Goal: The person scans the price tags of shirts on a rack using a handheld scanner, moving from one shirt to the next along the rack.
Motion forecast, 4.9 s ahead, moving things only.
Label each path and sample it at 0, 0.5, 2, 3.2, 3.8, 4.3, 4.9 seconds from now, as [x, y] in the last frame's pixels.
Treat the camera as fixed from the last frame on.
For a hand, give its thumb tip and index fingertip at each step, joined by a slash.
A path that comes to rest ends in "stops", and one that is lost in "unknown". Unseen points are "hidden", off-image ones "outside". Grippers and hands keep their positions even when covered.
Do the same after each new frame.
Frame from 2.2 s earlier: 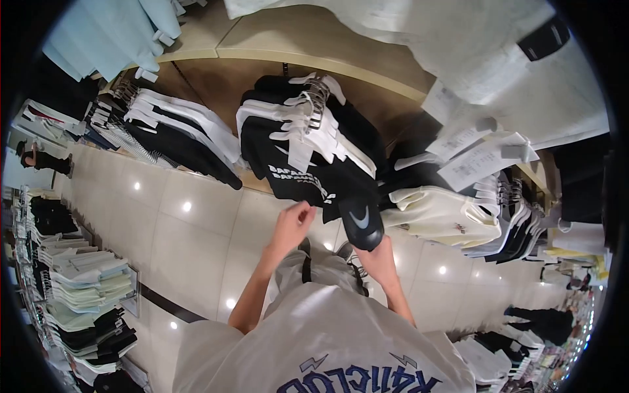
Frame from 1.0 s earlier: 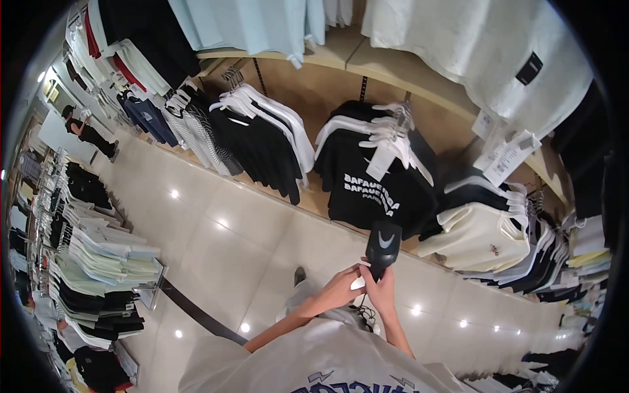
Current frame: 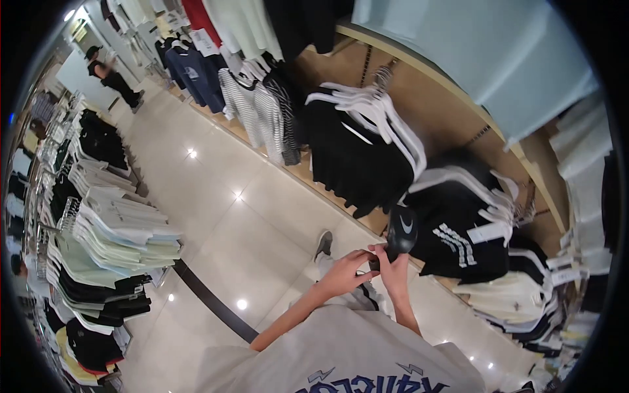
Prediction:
black handheld barcode scanner: [402, 232] [348, 149] [260, 98] [228, 86] [221, 90] stops
price tag of the plain white shirt: hidden hidden [229, 67] [221, 57] stops
left hand: [376, 274]/[376, 258] [273, 136]/[274, 132] [227, 74]/[236, 71] [223, 70]/[228, 68] [222, 74]/[227, 77] stops
right hand: [379, 247]/[385, 235] [327, 164]/[330, 164] [241, 106]/[244, 109] [211, 94]/[213, 97] stops

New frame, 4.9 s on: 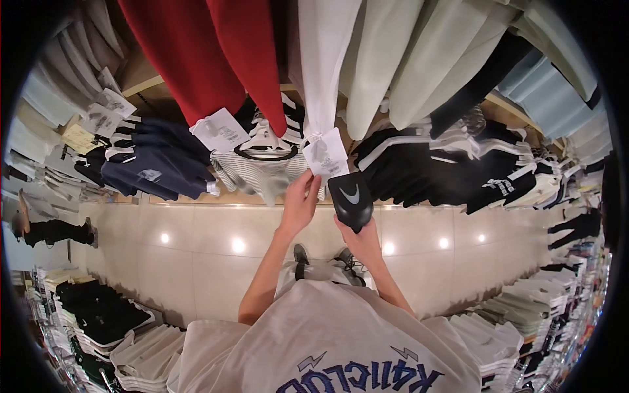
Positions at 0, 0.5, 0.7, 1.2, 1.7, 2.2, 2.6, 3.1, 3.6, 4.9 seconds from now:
black handheld barcode scanner: [351, 200] [350, 200] [343, 201] [319, 192] [308, 191] [313, 192] [316, 194] [337, 194] [359, 199] [417, 208]
price tag of the plain white shirt: [326, 155] [313, 141] [313, 141] [313, 141] [313, 141] [313, 141] [313, 141] [313, 141] [336, 144] [374, 165]
price tag of the red shirt: [219, 131] [219, 131] [219, 132] [253, 141] [263, 143] [263, 145] [263, 143] [229, 133] stops
left hand: [320, 178]/[323, 170] [234, 165]/[221, 160] [224, 150]/[208, 141] [262, 165]/[263, 157] [274, 168]/[277, 164] [274, 169]/[277, 165] [274, 167]/[278, 162] [298, 161]/[283, 149] [328, 165]/[321, 158] [377, 177]/[377, 176]
right hand: [338, 217]/[340, 219] [335, 217]/[338, 219] [329, 217]/[333, 220] [307, 214]/[308, 206] [299, 215]/[300, 202] [304, 217]/[305, 200] [310, 214]/[311, 203] [328, 214]/[330, 205] [353, 219]/[354, 210] [412, 228]/[419, 209]

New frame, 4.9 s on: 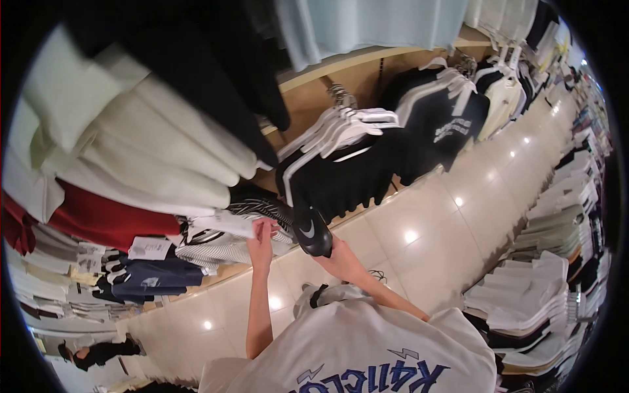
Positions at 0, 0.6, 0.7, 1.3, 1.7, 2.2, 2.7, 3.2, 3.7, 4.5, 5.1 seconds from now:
black handheld barcode scanner: [312, 233] [422, 193] [430, 189] [486, 152] [507, 133] [522, 95] [521, 80] stops
left hand: [267, 223]/[270, 221] [407, 232]/[407, 224] [413, 229]/[413, 219] [472, 171]/[471, 166] [486, 136]/[485, 135] [508, 75]/[503, 71] [509, 65]/[507, 66] [510, 66]/[508, 67] [515, 73]/[515, 71] stops
right hand: [313, 255]/[318, 231] [411, 201]/[414, 199] [419, 195]/[422, 195] [475, 153]/[472, 155] [498, 133]/[497, 136] [517, 96]/[517, 99] [517, 81]/[517, 82] [519, 83]/[519, 82] [529, 88]/[526, 84] stops

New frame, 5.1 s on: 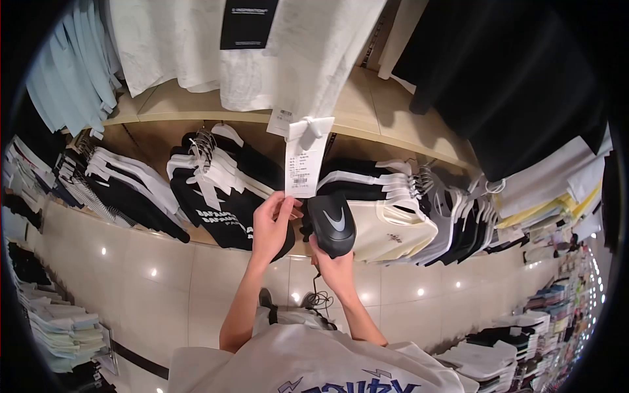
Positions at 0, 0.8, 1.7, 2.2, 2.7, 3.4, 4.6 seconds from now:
black handheld barcode scanner: [332, 224] [327, 227] [329, 225] [361, 226] [358, 221] [349, 210] [346, 217]
long barcode tag with security pin: [306, 158] [300, 163] [305, 151] [297, 149] [303, 153] [312, 154] [312, 154]
long white barcode tag: [308, 147] [308, 147] hidden hidden [323, 166] [326, 164] [328, 168]
left hand: [292, 199]/[297, 200] [293, 206]/[292, 208] [285, 194]/[288, 190] [300, 174]/[290, 161] [324, 184]/[323, 179] [320, 201]/[320, 196] [322, 204]/[325, 195]
right hand: [310, 241]/[315, 235] [316, 248]/[317, 237] [312, 245]/[316, 237] [342, 239]/[345, 236] [342, 236]/[345, 230] [337, 233]/[338, 222] [333, 238]/[334, 228]

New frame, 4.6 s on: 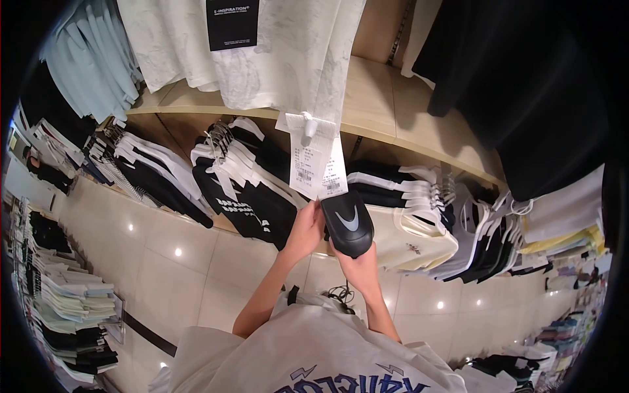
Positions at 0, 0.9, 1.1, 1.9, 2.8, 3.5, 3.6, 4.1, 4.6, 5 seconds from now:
black handheld barcode scanner: [348, 223] [341, 220] [340, 218] [302, 218] [275, 188] [275, 213] [283, 216] [334, 223] [353, 222] [357, 198]
long barcode tag with security pin: [309, 157] [309, 157] [309, 157] [309, 157] [309, 157] [309, 157] [309, 157] [317, 145] [322, 150] [303, 156]
long white barcode tag: [333, 170] [325, 173] hidden hidden hidden hidden hidden [329, 158] [320, 182] [312, 202]
small white barcode tag: [283, 122] [283, 122] [283, 122] [284, 124] [263, 143] [269, 136] [284, 121] stops
left hand: [326, 206]/[332, 197] [312, 201]/[319, 199] [300, 195]/[308, 193] [283, 142]/[283, 144] [261, 179]/[259, 169] [258, 155]/[270, 160] [260, 153]/[277, 154] [291, 155]/[310, 147] [304, 159]/[313, 149] [279, 162]/[292, 154]
right hand: [331, 244]/[334, 233] [323, 239]/[327, 227] [322, 236]/[326, 229] [284, 240]/[290, 229] [256, 207]/[261, 203] [268, 238]/[276, 219] [277, 240]/[283, 225] [320, 246]/[328, 231] [339, 242]/[344, 231] [338, 213]/[342, 211]

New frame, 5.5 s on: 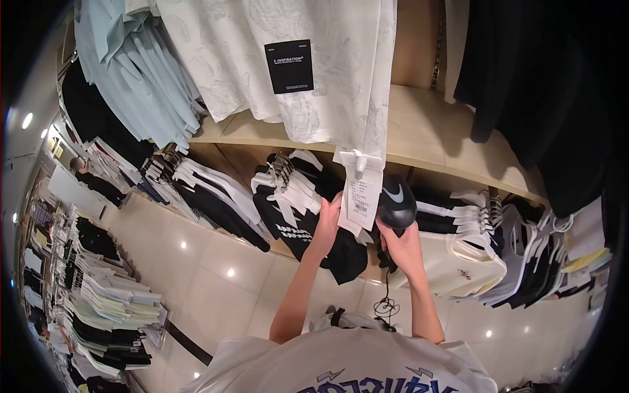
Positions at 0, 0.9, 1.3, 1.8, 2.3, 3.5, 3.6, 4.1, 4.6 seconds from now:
black handheld barcode scanner: [396, 204] [399, 208] [399, 211] [403, 223] [394, 235] [395, 251] [394, 252] [369, 252] [375, 247]
long barcode tag with security pin: [362, 189] [361, 191] [361, 191] [370, 181] [364, 199] [364, 183] [366, 182] [351, 187] [329, 176]
long white barcode tag: [349, 221] [363, 232] [364, 233] hidden hidden hidden hidden hidden [366, 182]
left hand: [323, 196]/[353, 190] [333, 198]/[361, 196] [332, 199]/[361, 199] [360, 215]/[372, 216] [335, 212]/[357, 209] [359, 213]/[359, 205] [365, 216]/[361, 212] [349, 216]/[346, 216] [330, 203]/[324, 190]
right hand: [379, 219]/[381, 222] [382, 230]/[385, 222] [381, 232]/[385, 223] [384, 239]/[388, 239] [372, 251]/[377, 246] [372, 261]/[377, 264] [371, 262]/[377, 265] [347, 269]/[353, 261] [352, 261]/[357, 254]

